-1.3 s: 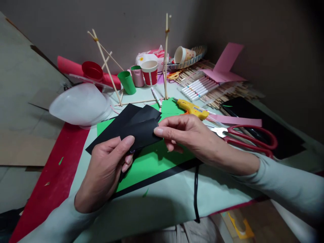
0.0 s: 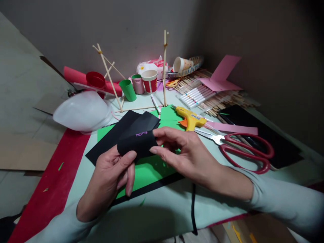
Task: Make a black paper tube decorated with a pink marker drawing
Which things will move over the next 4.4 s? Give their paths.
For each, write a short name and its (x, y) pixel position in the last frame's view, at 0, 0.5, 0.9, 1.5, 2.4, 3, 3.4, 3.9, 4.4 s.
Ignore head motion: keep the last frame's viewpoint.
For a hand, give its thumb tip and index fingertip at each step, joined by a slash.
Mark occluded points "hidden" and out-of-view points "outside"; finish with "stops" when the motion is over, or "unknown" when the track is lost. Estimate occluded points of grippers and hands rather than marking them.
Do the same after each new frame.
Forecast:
black paper with pink marker drawing: (137, 144) (137, 146) (135, 144) (134, 142) (140, 128) (137, 136) (132, 143) (141, 148) (148, 150)
left hand: (139, 150)/(143, 146) (140, 153)/(136, 159) (137, 149)/(131, 158) (137, 148)/(129, 163) (114, 150)/(110, 141) (117, 151)/(113, 139) (126, 145)/(126, 149) (141, 159)/(146, 164) (141, 151)/(143, 142)
right hand: (151, 150)/(147, 141) (154, 157)/(152, 157) (155, 140)/(154, 141) (149, 152)/(156, 155) (146, 142)/(159, 142) (142, 151)/(153, 149) (137, 158)/(148, 157) (154, 166)/(148, 160) (158, 156)/(155, 157)

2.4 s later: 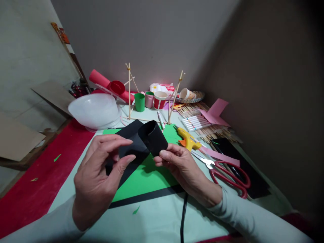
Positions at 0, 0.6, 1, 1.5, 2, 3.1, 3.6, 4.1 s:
black paper with pink marker drawing: (153, 138) (149, 144) (145, 150) (151, 155) (154, 159) (156, 146) (154, 148) (156, 143)
left hand: (130, 152)/(132, 143) (134, 153)/(137, 142) (140, 150)/(141, 153) (149, 165)/(153, 171) (149, 158)/(153, 150) (151, 155)/(142, 168) (151, 163)/(146, 173) (148, 161)/(146, 158)
right hand: (159, 151)/(165, 154) (154, 158)/(160, 159) (147, 164)/(153, 165) (161, 173)/(156, 167) (163, 166)/(160, 167) (171, 146)/(174, 150) (165, 152)/(174, 146) (168, 145)/(173, 147)

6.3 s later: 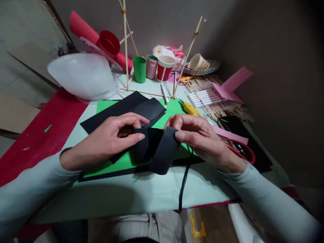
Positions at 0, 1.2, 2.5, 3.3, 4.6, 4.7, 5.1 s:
black paper with pink marker drawing: (156, 148) (156, 156) (147, 112) (152, 114) (154, 118) (154, 119) (149, 123)
left hand: (146, 135)/(137, 137) (153, 141)/(149, 144) (137, 114)/(125, 114) (148, 122)/(134, 131) (129, 121)/(141, 118) (140, 129)/(146, 126) (142, 125)/(139, 134)
right hand: (172, 134)/(182, 140) (153, 141)/(166, 142) (154, 133)/(159, 126) (162, 127)/(162, 117) (168, 120)/(170, 113) (167, 120)/(170, 112) (159, 126)/(162, 119)

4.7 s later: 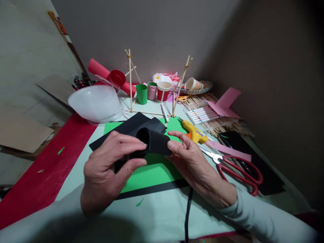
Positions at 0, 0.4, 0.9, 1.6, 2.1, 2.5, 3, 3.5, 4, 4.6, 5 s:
black paper with pink marker drawing: (154, 142) (150, 145) (155, 166) (170, 129) (162, 132) (160, 133) (162, 141) (156, 135) (162, 137) (165, 151) (161, 140)
left hand: (142, 152)/(147, 150) (144, 148)/(141, 157) (158, 163)/(154, 170) (152, 132)/(146, 134) (146, 146)/(148, 146) (147, 141)/(148, 143) (147, 143)/(150, 151) (149, 135)/(141, 140) (157, 141)/(144, 142) (164, 151)/(148, 154) (155, 144)/(145, 147)
right hand: (166, 142)/(170, 133) (159, 149)/(163, 139) (160, 167)/(155, 154) (184, 131)/(185, 136) (178, 134)/(178, 138) (174, 139)/(178, 150) (175, 138)/(189, 158) (167, 155)/(164, 152) (172, 155)/(170, 156) (181, 141)/(166, 137) (171, 150)/(178, 139)

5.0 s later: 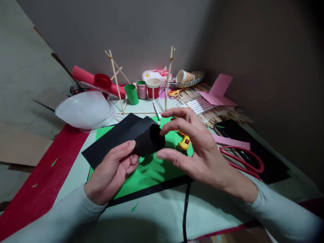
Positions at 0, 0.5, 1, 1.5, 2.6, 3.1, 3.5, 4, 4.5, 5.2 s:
black paper with pink marker drawing: (149, 139) (150, 142) (161, 148) (162, 144) (157, 139) (155, 141) (160, 142) (158, 135) (149, 143) (127, 131)
left hand: (143, 145)/(134, 148) (141, 145)/(136, 150) (150, 152)/(149, 140) (148, 152)/(161, 151) (144, 139)/(148, 142) (150, 142)/(136, 136) (153, 139)/(145, 139) (149, 145)/(144, 146) (139, 147)/(133, 145) (125, 136)/(119, 138)
right hand: (155, 149)/(162, 137) (157, 148)/(160, 151) (161, 153)/(162, 162) (159, 158)/(157, 161) (171, 147)/(166, 118) (172, 141)/(161, 129) (172, 136)/(168, 144) (169, 135)/(168, 142) (156, 140)/(152, 148) (184, 139)/(179, 134)

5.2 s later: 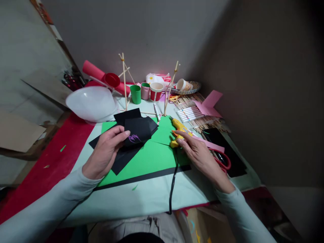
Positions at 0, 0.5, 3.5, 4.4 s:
yellow hot glue gun: (180, 130) (188, 134) (176, 136) (182, 139)
left hand: (135, 133)/(128, 133) (132, 130)/(124, 133) (135, 134)/(126, 141) (133, 132)/(122, 132)
right hand: (178, 140)/(174, 135) (194, 142)/(187, 143) (170, 136)/(159, 142) (182, 139)/(176, 142)

